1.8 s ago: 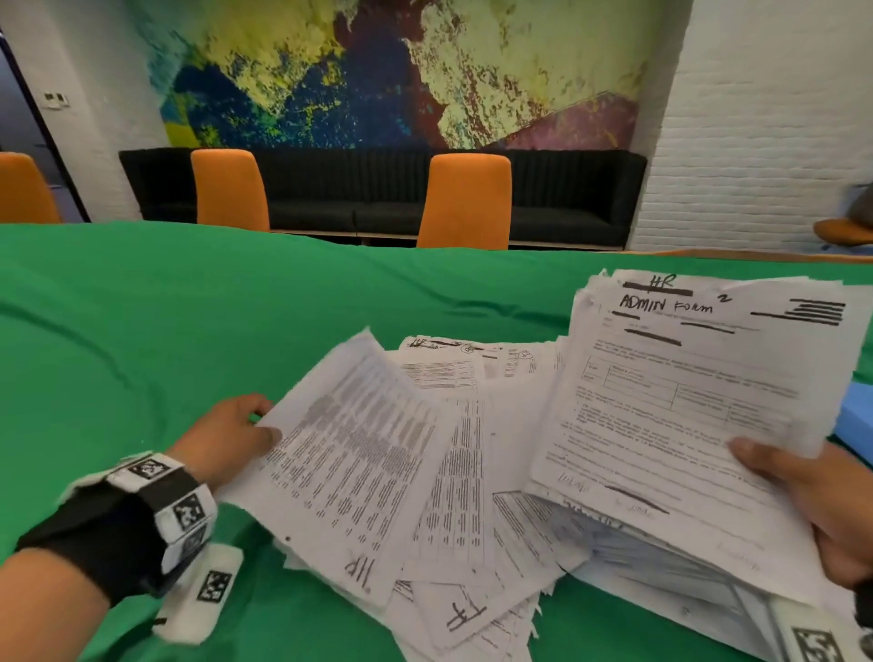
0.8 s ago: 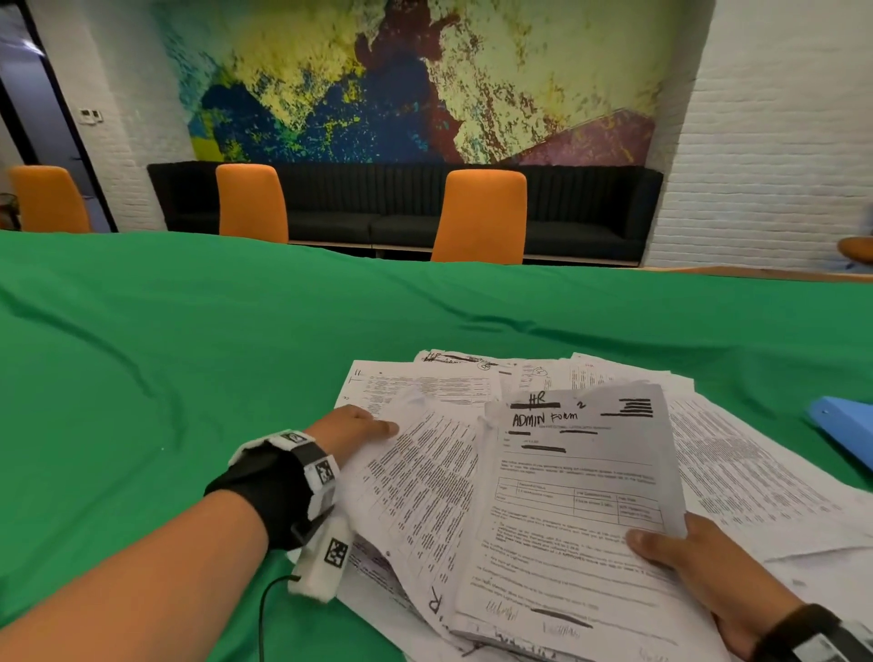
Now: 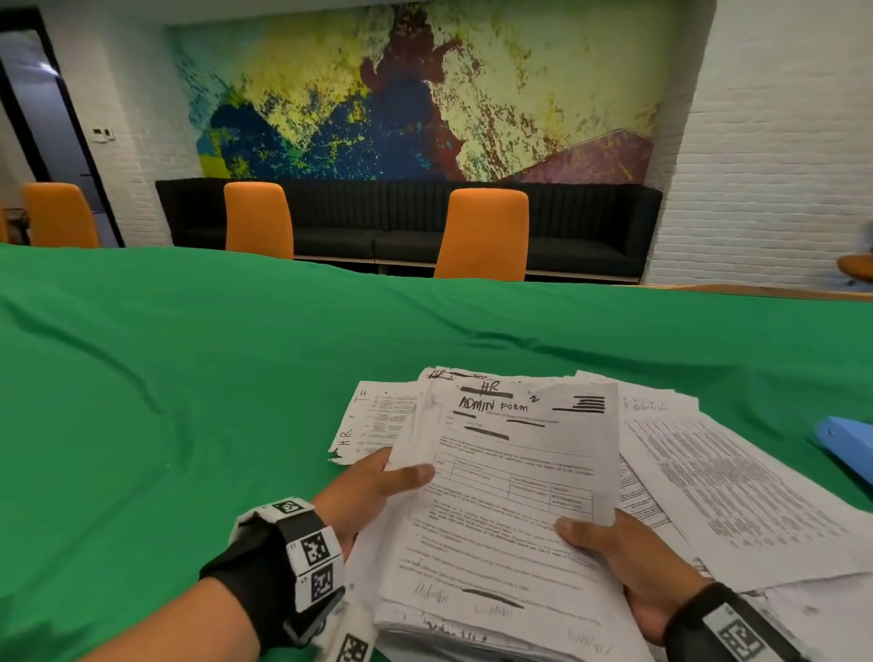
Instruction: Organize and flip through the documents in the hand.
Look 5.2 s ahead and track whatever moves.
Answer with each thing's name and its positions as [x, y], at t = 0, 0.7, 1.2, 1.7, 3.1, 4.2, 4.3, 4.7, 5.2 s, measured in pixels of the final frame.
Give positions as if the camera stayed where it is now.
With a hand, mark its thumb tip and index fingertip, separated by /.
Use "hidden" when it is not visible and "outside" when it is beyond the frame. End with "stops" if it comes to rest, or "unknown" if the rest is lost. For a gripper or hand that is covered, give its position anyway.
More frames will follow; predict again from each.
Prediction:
paper stack topped by HR Admin Form 2: [505, 512] [520, 450] [511, 451] [510, 456] [629, 493] [733, 528] [744, 539] [739, 529] [738, 534]
ragged printed sheets marked HR: [375, 416] [375, 416] [375, 416] [375, 416] [414, 445] [450, 415] [461, 402] [501, 414] [508, 471]
left hand: [441, 463]/[429, 456] [437, 455]/[434, 419] [432, 447]/[405, 398] [432, 418]/[429, 408] [337, 381]/[360, 379] [400, 361]/[405, 368] [412, 342]/[413, 348] [471, 466]/[481, 465] [497, 543]/[499, 508]
right hand: [555, 537]/[538, 507] [598, 448]/[576, 435] [561, 500]/[557, 465] [565, 463]/[557, 443] [667, 503]/[653, 482] [789, 540]/[771, 514] [798, 546]/[780, 518] [802, 540]/[780, 511] [799, 545]/[774, 504]

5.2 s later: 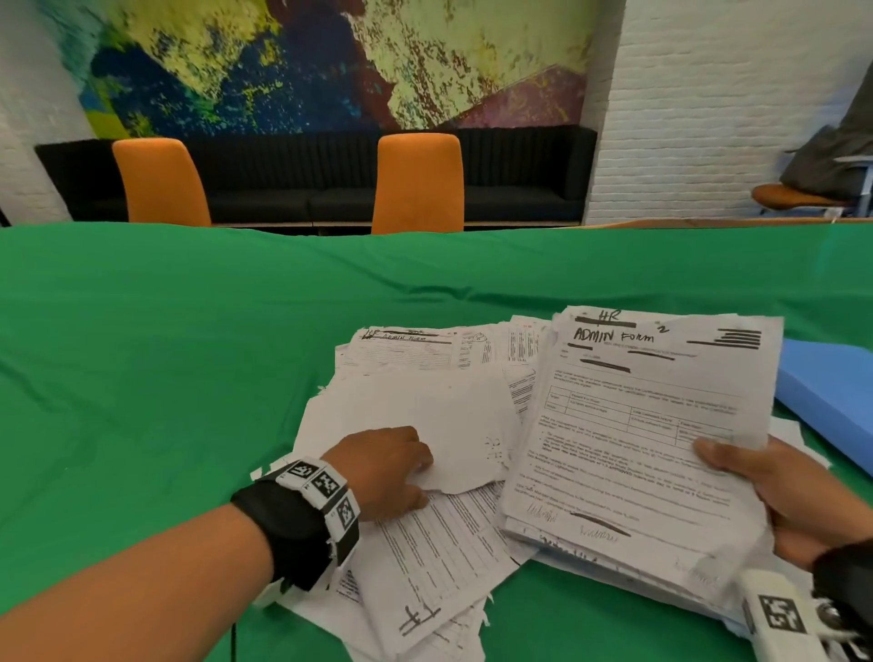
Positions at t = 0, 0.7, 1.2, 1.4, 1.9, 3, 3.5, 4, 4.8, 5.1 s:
paper stack topped by HR Admin Form 2: [648, 450] [683, 409] [492, 477] [475, 491] [441, 465] [594, 355] [585, 467] [614, 444] [626, 443] [615, 445]
ragged printed sheets marked HR: [416, 423] [405, 310] [327, 495] [315, 497] [293, 463] hidden hidden hidden hidden hidden
printed sheets marked IT: [434, 553] [434, 553] [434, 553] [434, 553] [434, 553] [434, 553] [413, 495] [350, 441] [343, 403] [362, 437]
left hand: [429, 493]/[432, 459] [355, 305]/[374, 309] [304, 453]/[319, 461] [318, 442]/[303, 452] [325, 404]/[350, 397] [341, 485]/[339, 458] [363, 452]/[328, 407] [281, 413]/[273, 331] [290, 374]/[303, 363] [309, 431]/[296, 394]
right hand: [698, 453]/[679, 419] [749, 416]/[723, 380] [545, 466]/[523, 440] [519, 477]/[499, 456] [500, 454]/[481, 431] [633, 361]/[627, 356] [630, 462]/[618, 448] [661, 441]/[648, 420] [665, 439]/[652, 413] [660, 441]/[646, 418]

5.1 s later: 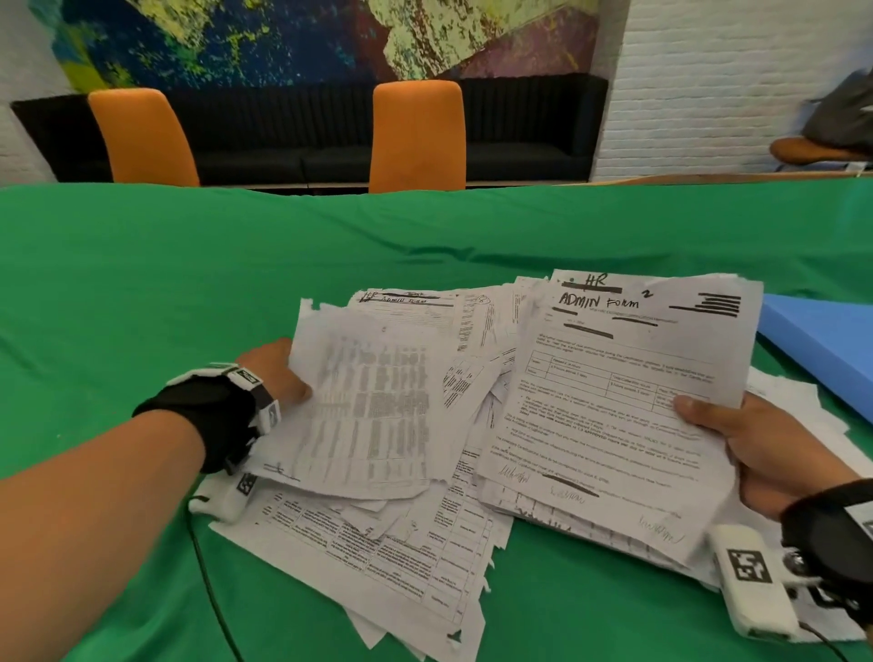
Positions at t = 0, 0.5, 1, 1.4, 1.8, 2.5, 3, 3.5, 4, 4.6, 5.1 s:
paper stack topped by HR Admin Form 2: [625, 410] [608, 396] [551, 456] [548, 457] [547, 459] [554, 455] [552, 457] [552, 454] [573, 349] [452, 399] [452, 310]
printed sheets marked IT: [362, 403] [387, 428] [401, 444] [405, 448] [411, 446] [392, 404] [392, 426] [393, 418] [395, 448] hidden hidden
left hand: [306, 396]/[292, 359] [321, 389]/[312, 398] [392, 430]/[376, 388] [402, 418]/[386, 378] [401, 412]/[410, 371] [407, 432]/[445, 386] [360, 397]/[348, 390] [372, 373]/[370, 358] [357, 398]/[354, 393] [397, 394]/[402, 344] [374, 336]/[361, 295]
right hand: [673, 406]/[659, 381] [663, 390]/[642, 357] [604, 445]/[586, 427] [604, 446]/[589, 431] [604, 447]/[590, 430] [607, 447]/[592, 431] [606, 445]/[590, 428] [605, 445]/[589, 426] [624, 364]/[602, 339] [503, 389]/[489, 369] [520, 333]/[524, 289]

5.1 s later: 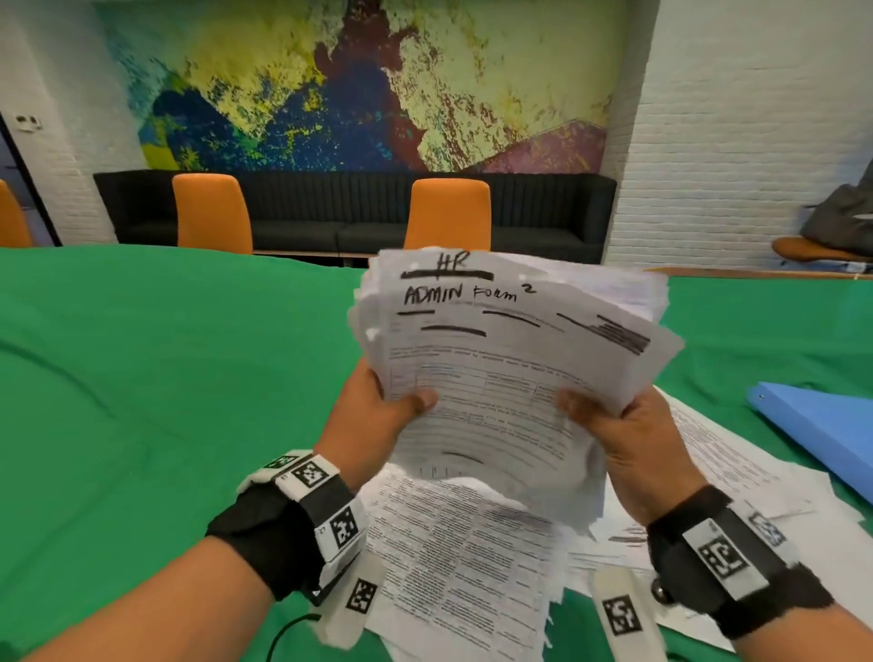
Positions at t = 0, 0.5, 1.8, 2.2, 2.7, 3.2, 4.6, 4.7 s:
paper stack topped by HR Admin Form 2: [502, 382] [498, 408] [496, 404] [559, 411] [637, 478] [544, 497] [495, 407] [501, 432]
torn-edged sheets with printed table: [464, 566] [464, 566] [464, 566] [464, 566] [453, 582] [431, 536] hidden hidden
left hand: [436, 399]/[426, 365] [433, 399]/[387, 348] [415, 386]/[395, 350] [390, 448]/[385, 412] [377, 533]/[354, 493] [410, 460]/[409, 438] [426, 401]/[394, 346] [434, 410]/[388, 347]
right hand: [560, 404]/[562, 368] [552, 435]/[554, 389] [550, 428]/[540, 413] [611, 413]/[603, 410] [681, 489]/[673, 474] [609, 485]/[582, 455] [553, 436]/[568, 376] [548, 444]/[565, 392]

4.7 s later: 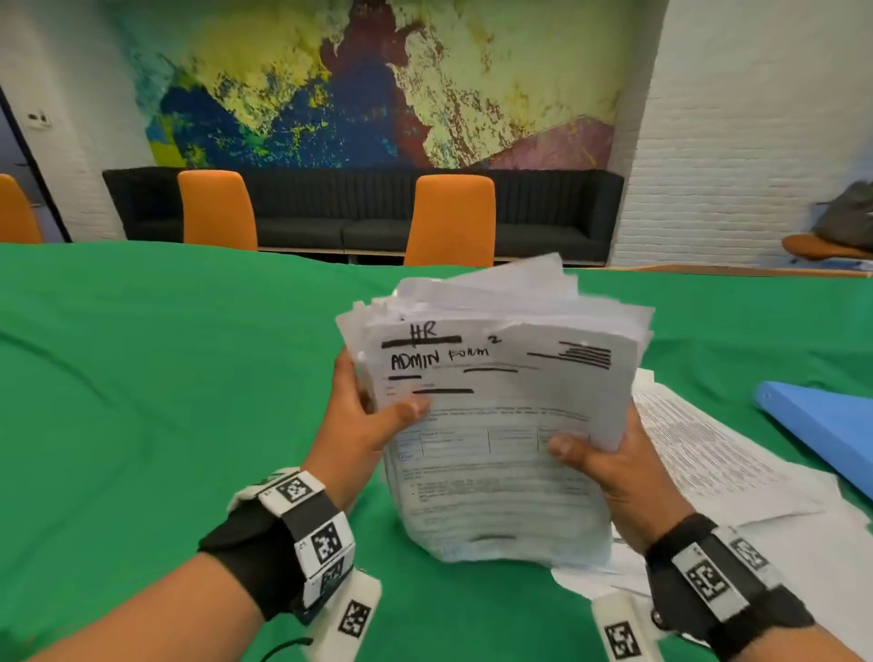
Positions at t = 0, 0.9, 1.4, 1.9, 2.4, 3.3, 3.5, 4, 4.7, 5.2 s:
paper stack topped by HR Admin Form 2: [498, 430] [512, 434] [511, 436] [512, 431] [508, 428] [513, 423] [511, 400] [490, 420] [678, 484] [683, 492]
left hand: [430, 407]/[385, 343] [442, 357]/[369, 255] [421, 293]/[424, 303] [459, 401]/[402, 319] [436, 392]/[411, 321] [440, 388]/[412, 348] [450, 411]/[423, 368] [438, 452]/[427, 409] [401, 398]/[372, 391] [437, 385]/[406, 374]
right hand: [545, 442]/[564, 390] [595, 391]/[587, 361] [588, 398]/[587, 359] [585, 399]/[581, 366] [587, 351]/[654, 249] [578, 420]/[569, 403] [585, 396]/[572, 380] [548, 434]/[539, 429] [739, 497]/[732, 483] [739, 506]/[734, 485]

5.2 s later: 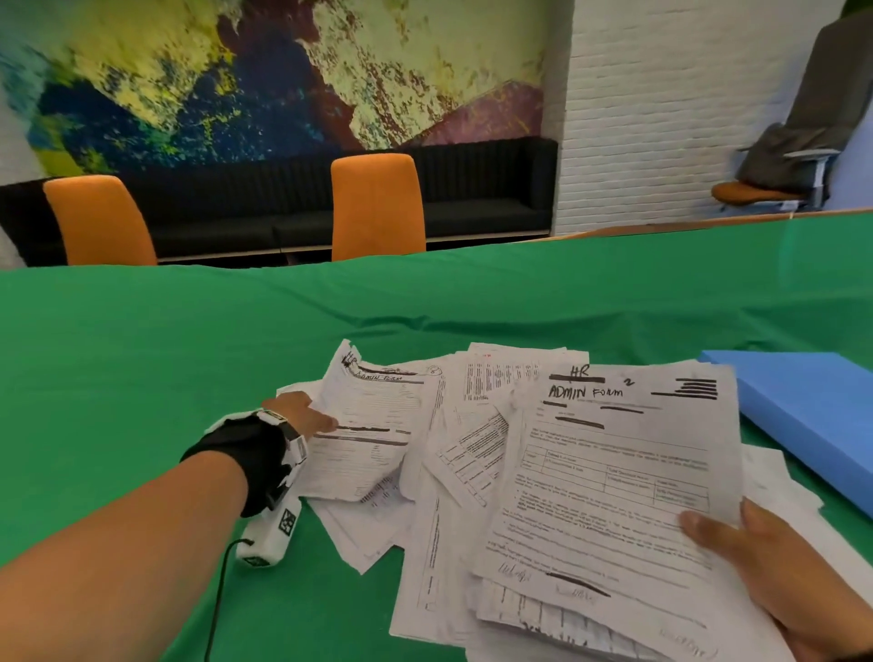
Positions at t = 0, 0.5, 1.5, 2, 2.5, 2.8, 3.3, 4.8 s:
paper stack topped by HR Admin Form 2: [621, 505] [618, 509] [614, 510] [618, 504] [618, 508] [624, 487] [639, 476] [411, 468]
HR admin form sheets with black marker lines: [366, 430] [357, 418] [222, 559] [263, 588] [341, 465] [369, 449] [305, 470] [192, 405]
left hand: [339, 410]/[305, 400] [317, 416]/[296, 411] [188, 472]/[204, 471] [248, 504]/[275, 479] [328, 405]/[319, 406] [352, 402]/[347, 397] [307, 414]/[297, 393] [221, 496]/[238, 426]
right hand: [681, 516]/[675, 489] [681, 520]/[677, 492] [674, 524]/[669, 499] [677, 519]/[670, 496] [677, 515]/[674, 489] [653, 499]/[669, 474] [699, 496]/[690, 457] [467, 498]/[450, 460]

